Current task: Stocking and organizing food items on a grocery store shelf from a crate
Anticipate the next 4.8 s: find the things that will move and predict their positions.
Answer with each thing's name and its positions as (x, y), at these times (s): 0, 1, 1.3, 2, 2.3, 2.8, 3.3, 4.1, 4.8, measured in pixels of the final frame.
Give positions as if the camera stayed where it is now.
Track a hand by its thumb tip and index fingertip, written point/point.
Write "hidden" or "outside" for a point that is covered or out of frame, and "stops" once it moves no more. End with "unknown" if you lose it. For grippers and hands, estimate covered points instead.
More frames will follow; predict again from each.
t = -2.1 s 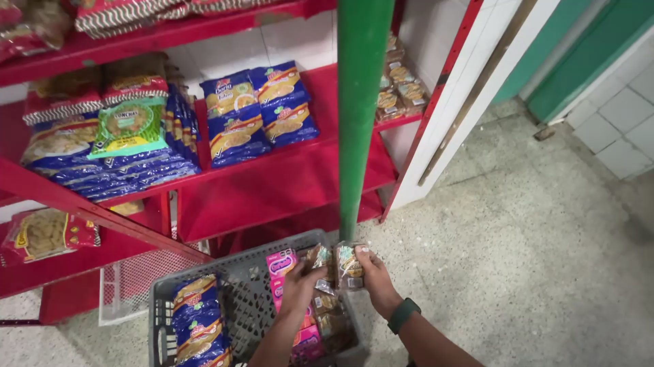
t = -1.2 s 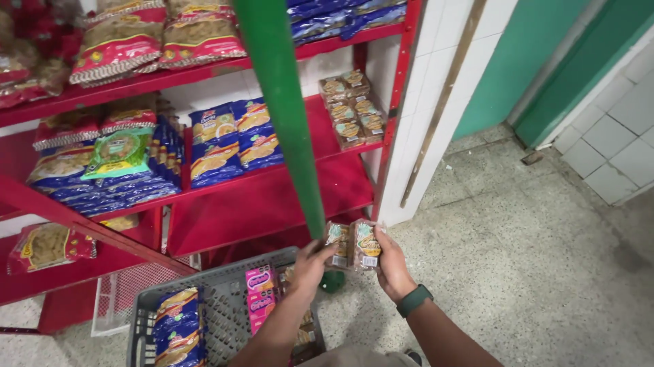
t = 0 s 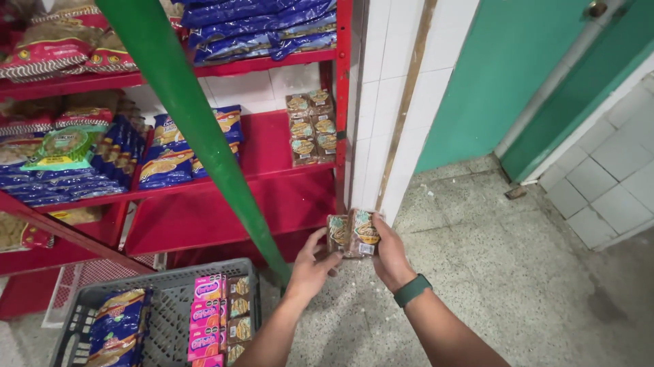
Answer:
brown cookie pack: (338, 233) (315, 179) (308, 162) (306, 130) (302, 123) (300, 120) (297, 124) (297, 124) hidden
brown cookie pack: (364, 233) (336, 181) (331, 175) (334, 166) (337, 168) (334, 169) (328, 165) (306, 148) (293, 124)
left hand: (342, 254)/(328, 230) (313, 187)/(307, 178) (305, 169)/(301, 161) (319, 128)/(312, 125) (317, 123)/(315, 124) (321, 124)/(319, 124) (309, 132)/(306, 129) (298, 148)/(291, 143) (283, 127)/(278, 125)
right hand: (374, 213)/(363, 216) (338, 164)/(336, 169) (343, 157)/(342, 164) (339, 143)/(336, 150) (345, 148)/(343, 152) (341, 148)/(338, 152) (330, 146)/(331, 149) (310, 135)/(314, 135) (303, 186)/(304, 154)

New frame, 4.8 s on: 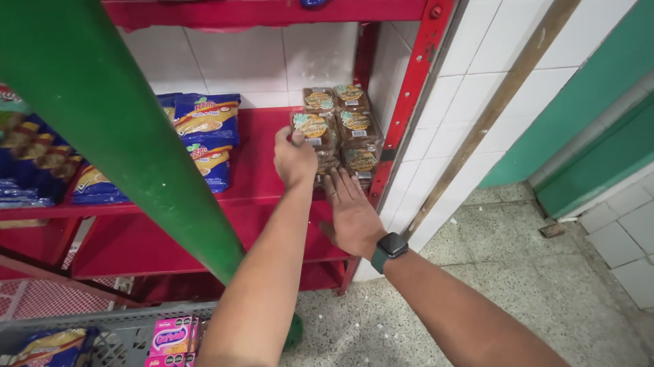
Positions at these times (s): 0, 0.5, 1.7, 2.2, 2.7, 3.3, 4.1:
left hand: (297, 132)/(290, 129) (304, 128)/(306, 124) (316, 136)/(299, 134) (350, 212)/(339, 205) (355, 334)/(340, 326) outside outside
right hand: (320, 226)/(326, 177) (318, 233)/(324, 177) (322, 236)/(325, 178) (325, 232)/(324, 191) (324, 338)/(331, 341) outside outside

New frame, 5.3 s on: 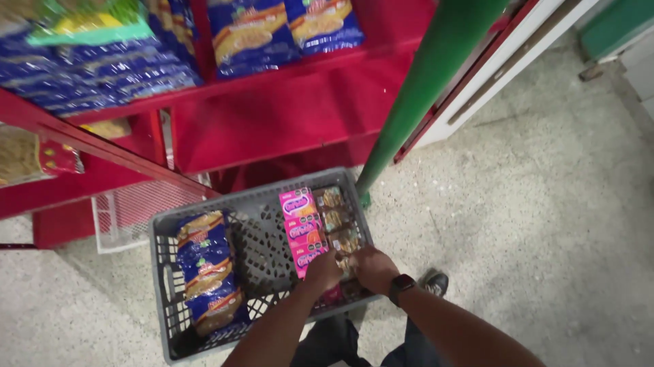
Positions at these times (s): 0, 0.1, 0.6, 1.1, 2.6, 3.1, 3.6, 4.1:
brown cookie pack: (346, 243) (346, 243) (346, 243) (346, 243) (356, 238) (363, 244) stops
left hand: (340, 271)/(340, 261) (338, 271)/(339, 261) (339, 242)/(342, 233) (343, 238)/(343, 227) (354, 244)/(346, 239) (353, 255)/(348, 256) (365, 252)/(354, 227) (354, 267)/(356, 228)
right hand: (351, 266)/(355, 264) (352, 265)/(356, 267) (350, 282)/(353, 277) (353, 272)/(353, 273) (354, 237)/(359, 232) (369, 241)/(365, 237) stops

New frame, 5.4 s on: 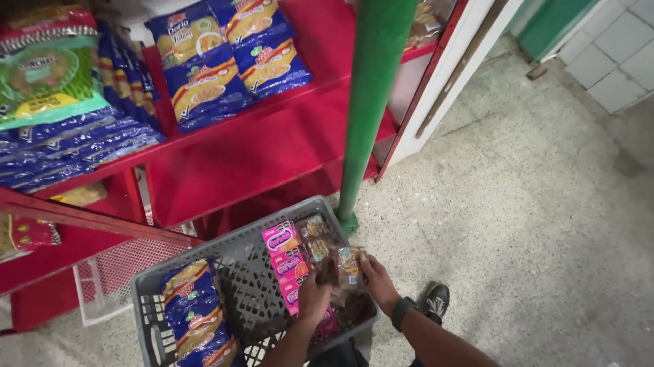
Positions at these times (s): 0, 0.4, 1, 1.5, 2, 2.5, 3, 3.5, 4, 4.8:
brown cookie pack: (349, 268) (365, 265) (412, 247) (475, 213) (532, 161) (562, 113) (532, 59) (489, 38) (484, 42) (482, 38)
brown cookie pack: (329, 271) (340, 264) (386, 249) (435, 214) (482, 168) (499, 122) (456, 66) (431, 14) (423, 0) (428, 6)
left hand: (333, 286)/(330, 273) (346, 276)/(345, 273) (389, 260)/(387, 261) (440, 224)/(429, 218) (494, 182)/(476, 173) (510, 137)/(491, 128) (462, 75)/(448, 74) (427, 16)/(407, 23) outside/(414, 5) (429, 9)/(415, 13)
right hand: (361, 255)/(350, 254) (381, 252)/(364, 255) (433, 231)/(410, 231) (493, 194)/(468, 193) (551, 137)/(518, 144) (589, 86)/(542, 102) (550, 30)/(515, 52) (505, 10)/(477, 31) (500, 18)/(475, 35) (494, 15)/(471, 31)

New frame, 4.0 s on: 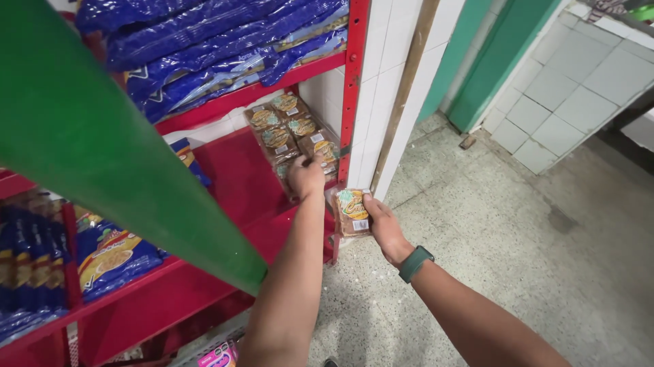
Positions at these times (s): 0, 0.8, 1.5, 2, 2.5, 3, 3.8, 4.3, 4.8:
brown cookie pack: (354, 212) (350, 210) (332, 206) (311, 197) (293, 174) stops
left hand: (322, 152)/(314, 153) (320, 165)/(312, 164) (313, 200)/(314, 202) (302, 200)/(286, 195) (283, 174)/(269, 175) (288, 175)/(272, 168) (293, 173)/(271, 163) (305, 178)/(299, 170) (339, 205)/(349, 195)
right hand: (360, 196)/(350, 200) (355, 195)/(345, 199) (336, 190)/(330, 197) (319, 188)/(318, 195) (326, 209)/(321, 182) (328, 211)/(321, 180) (328, 218)/(323, 180) (328, 209)/(325, 185) (347, 209)/(350, 211)

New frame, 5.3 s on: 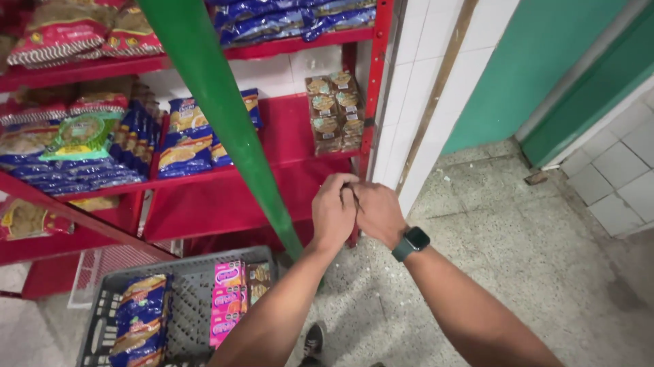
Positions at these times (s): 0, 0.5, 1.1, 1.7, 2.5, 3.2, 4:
left hand: (344, 188)/(357, 180) (332, 241)/(344, 237) (239, 297)/(246, 292) (236, 340)/(242, 338) (257, 283)/(261, 270) (259, 276)/(263, 264) (259, 277)/(262, 269)
right hand: (348, 194)/(353, 201) (336, 250)/(342, 255) (265, 320)/(264, 320) (254, 359)/(250, 358) (258, 357)/(258, 352) (263, 352)/(265, 354) (257, 305)/(270, 293)

